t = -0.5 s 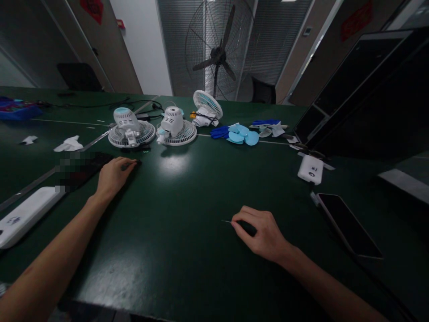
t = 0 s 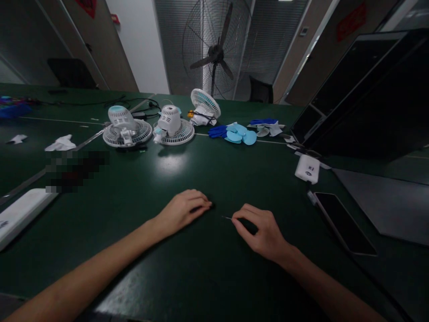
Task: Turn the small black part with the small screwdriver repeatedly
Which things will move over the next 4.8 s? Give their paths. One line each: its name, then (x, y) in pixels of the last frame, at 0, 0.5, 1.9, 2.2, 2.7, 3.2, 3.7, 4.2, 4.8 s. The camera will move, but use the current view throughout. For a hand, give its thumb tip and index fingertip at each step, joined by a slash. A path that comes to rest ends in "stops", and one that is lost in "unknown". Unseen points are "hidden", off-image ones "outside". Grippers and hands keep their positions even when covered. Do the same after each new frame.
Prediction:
small dark-handled screwdriver: (244, 224) (245, 224) (242, 226) (241, 226) (237, 238) (244, 227) stops
small black plastic part: (208, 207) (210, 216) (210, 218) (210, 219) (213, 222) (195, 213) (140, 167) stops
left hand: (204, 208)/(209, 207) (217, 222)/(222, 215) (219, 226)/(221, 220) (219, 228)/(221, 221) (220, 230)/(222, 222) (190, 214)/(198, 211) (141, 171)/(141, 164) (125, 176)/(121, 170) (122, 175)/(118, 174)
right hand: (236, 220)/(232, 222) (237, 221)/(234, 222) (235, 225)/(232, 226) (235, 225)/(231, 226) (230, 233)/(225, 232) (236, 225)/(232, 225) stops

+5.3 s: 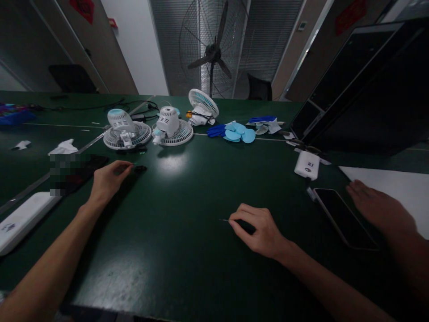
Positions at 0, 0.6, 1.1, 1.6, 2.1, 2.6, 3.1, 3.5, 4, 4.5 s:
small black plastic part: (140, 169) (140, 168) (141, 168) (140, 168) (142, 170) (205, 218) (207, 219) (207, 220) (209, 221) (206, 225)
left hand: (132, 170)/(131, 166) (139, 170)/(140, 166) (138, 171)/(139, 166) (139, 169)/(137, 167) (143, 172)/(141, 168) (209, 222)/(210, 216) (215, 226)/(219, 221) (217, 227)/(220, 221) (218, 230)/(221, 224) (212, 232)/(218, 227)

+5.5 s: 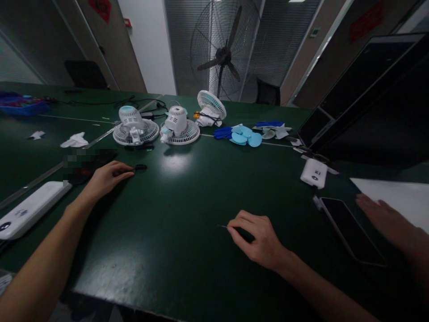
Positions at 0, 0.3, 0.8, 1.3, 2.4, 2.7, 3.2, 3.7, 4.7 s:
small black plastic part: (140, 167) (140, 167) (141, 167) (141, 164) (162, 171) (204, 217) (205, 219) (206, 222) (127, 165)
left hand: (135, 175)/(133, 170) (133, 174)/(131, 171) (141, 169)/(139, 166) (142, 165)/(138, 164) (162, 176)/(164, 173) (208, 220)/(213, 215) (213, 227)/(217, 222) (214, 229)/(220, 224) (126, 175)/(119, 167)

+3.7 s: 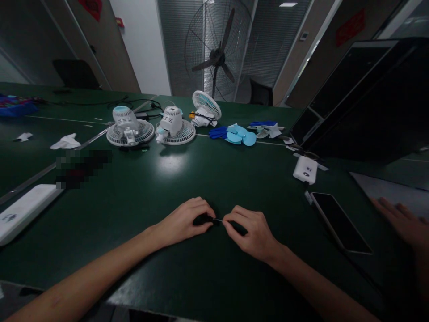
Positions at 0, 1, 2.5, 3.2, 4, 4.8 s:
small dark-handled screwdriver: (234, 226) (238, 224) (240, 222) (240, 222) (236, 217) (236, 213)
small black plastic part: (203, 219) (122, 166) (126, 165) (123, 165) stops
left hand: (211, 226)/(216, 220) (121, 175)/(114, 168) (125, 169)/(124, 163) (122, 168)/(119, 164) stops
right hand: (227, 223)/(223, 223) (230, 221)/(227, 223) (234, 220)/(230, 220) (233, 220)/(230, 221) (230, 219)/(224, 210) (252, 212)/(237, 198)

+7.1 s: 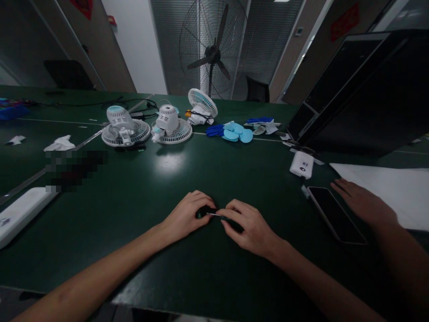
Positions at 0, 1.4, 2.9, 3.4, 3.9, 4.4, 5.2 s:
small dark-handled screwdriver: (229, 221) (236, 216) (234, 216) (234, 216) (234, 216) (234, 217) (233, 222)
small black plastic part: (206, 210) (128, 165) (129, 162) (129, 163) (134, 168) (199, 213) (200, 215)
left hand: (211, 216)/(216, 211) (121, 169)/(119, 168) (130, 164)/(130, 162) (131, 164)/(130, 162) (136, 167)/(134, 166) (207, 218)/(209, 210) (209, 222)/(210, 216)
right hand: (225, 222)/(215, 213) (233, 218)/(226, 212) (232, 219)/(225, 212) (231, 219)/(224, 212) (231, 219)/(224, 212) (231, 219)/(224, 213) (230, 224)/(222, 219)

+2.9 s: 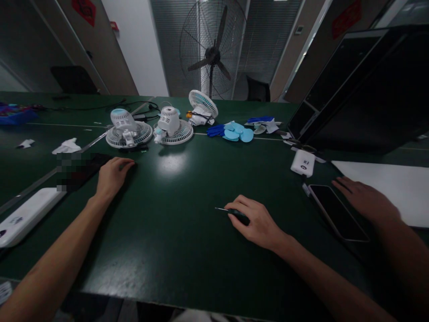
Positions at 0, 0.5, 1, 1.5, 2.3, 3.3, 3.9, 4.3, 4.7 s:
small dark-handled screwdriver: (235, 214) (235, 213) (235, 213) (235, 214) (234, 219) (230, 219) (231, 220) (242, 207) (241, 209)
small black plastic part: (132, 163) (133, 164) (137, 168) (200, 211) (201, 213) (201, 213) (201, 213) (215, 203) (172, 178)
left hand: (134, 165)/(133, 163) (134, 165)/(133, 162) (139, 167)/(138, 166) (208, 215)/(211, 208) (210, 219)/(212, 214) (211, 221)/(211, 216) (211, 220)/(213, 215) (216, 210)/(219, 207) (176, 182)/(177, 177)
right hand: (233, 216)/(226, 210) (232, 216)/(225, 210) (232, 216)/(225, 210) (232, 217)/(225, 211) (231, 221)/(223, 216) (227, 222)/(220, 216) (228, 222)/(222, 216) (238, 208)/(233, 203) (237, 210)/(232, 205)

